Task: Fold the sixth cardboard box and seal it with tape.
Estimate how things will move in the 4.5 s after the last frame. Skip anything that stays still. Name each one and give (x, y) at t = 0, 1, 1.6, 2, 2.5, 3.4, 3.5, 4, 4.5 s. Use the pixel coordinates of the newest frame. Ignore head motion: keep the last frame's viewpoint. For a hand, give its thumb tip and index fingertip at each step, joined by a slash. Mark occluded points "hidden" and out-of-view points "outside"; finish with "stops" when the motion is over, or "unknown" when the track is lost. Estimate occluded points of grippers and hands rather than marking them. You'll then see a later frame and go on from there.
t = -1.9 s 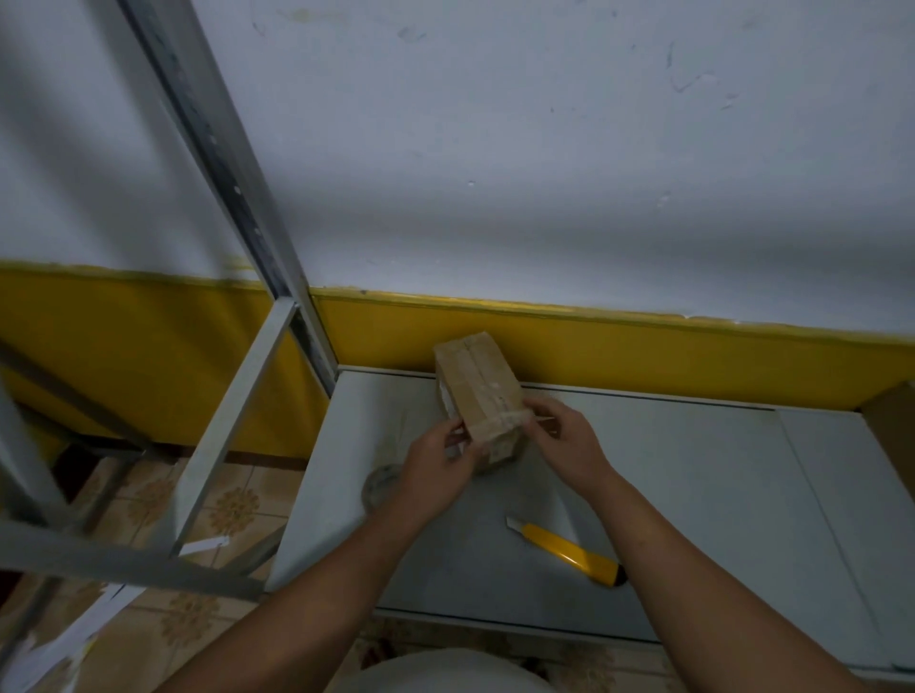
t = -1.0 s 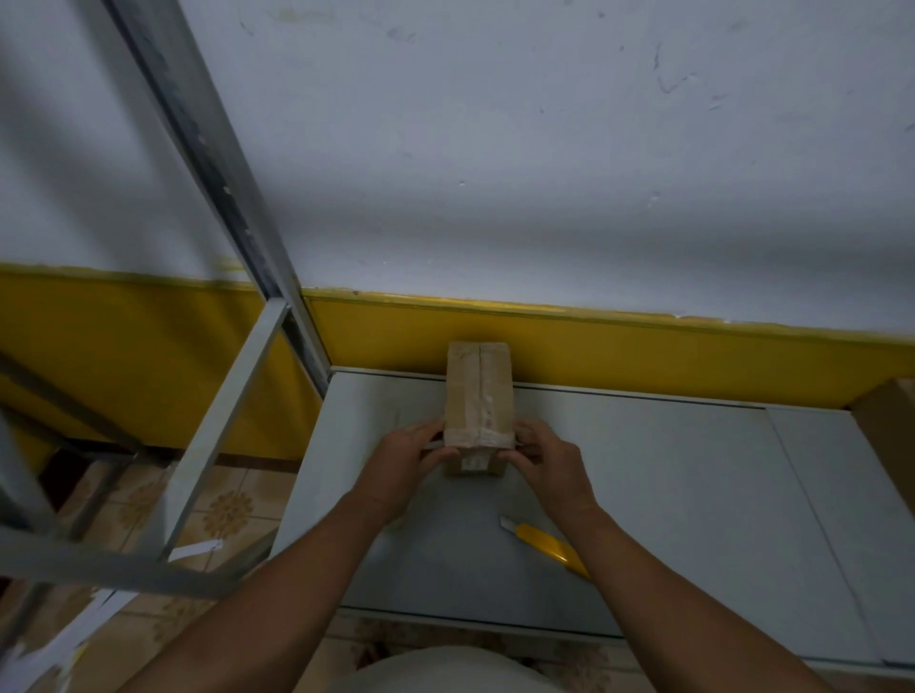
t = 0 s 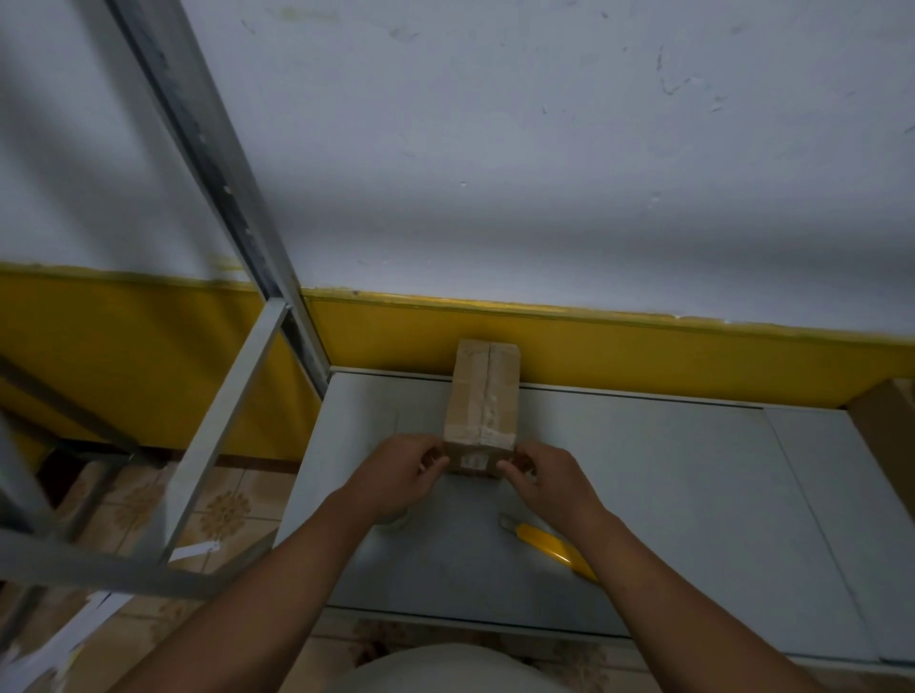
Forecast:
small brown cardboard box with shipping label: (482, 404) (484, 412) (483, 409) (496, 409) (515, 422) (500, 397) (499, 398) (493, 398) (493, 406)
left hand: (444, 460)/(447, 457) (433, 446)/(436, 448) (442, 437)/(428, 418) (457, 425)/(451, 416) (466, 384)/(458, 361) (488, 440)/(474, 389) (481, 444)/(474, 396) (460, 415)/(466, 415) (462, 389)/(464, 383)
right hand: (502, 464)/(507, 463) (487, 465)/(487, 426) (485, 467)/(485, 426) (474, 458)/(482, 427) (577, 414)/(576, 414) (516, 455)/(526, 440) (520, 453)/(524, 442) (519, 430)/(517, 440) (544, 412)/(529, 408)

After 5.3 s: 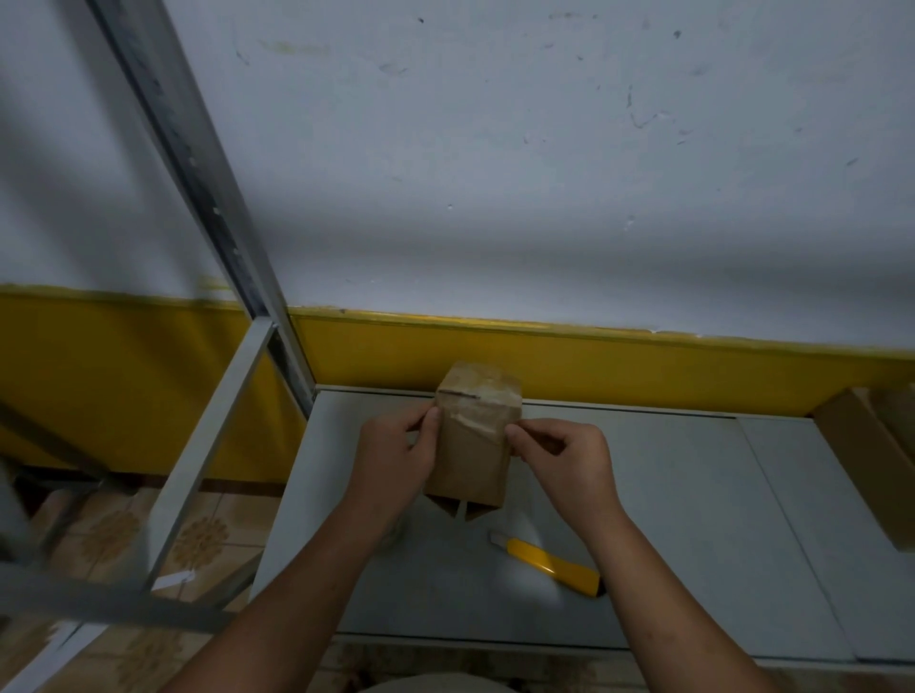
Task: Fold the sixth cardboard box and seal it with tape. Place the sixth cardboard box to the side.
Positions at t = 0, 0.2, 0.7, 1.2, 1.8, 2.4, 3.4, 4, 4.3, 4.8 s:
small brown cardboard box with shipping label: (475, 436) (479, 427) (483, 439) (446, 413) (544, 407) outside outside outside outside outside
left hand: (435, 408)/(450, 420) (435, 407)/(442, 443) (427, 400)/(444, 409) (444, 417)/(452, 413) (491, 404)/(482, 397) (879, 604)/(912, 532) outside outside (878, 445)/(869, 397) (891, 465)/(869, 443)
right hand: (509, 433)/(509, 430) (513, 434)/(517, 433) (524, 432)/(526, 440) (476, 465)/(472, 446) (574, 461)/(625, 402) outside outside outside outside outside

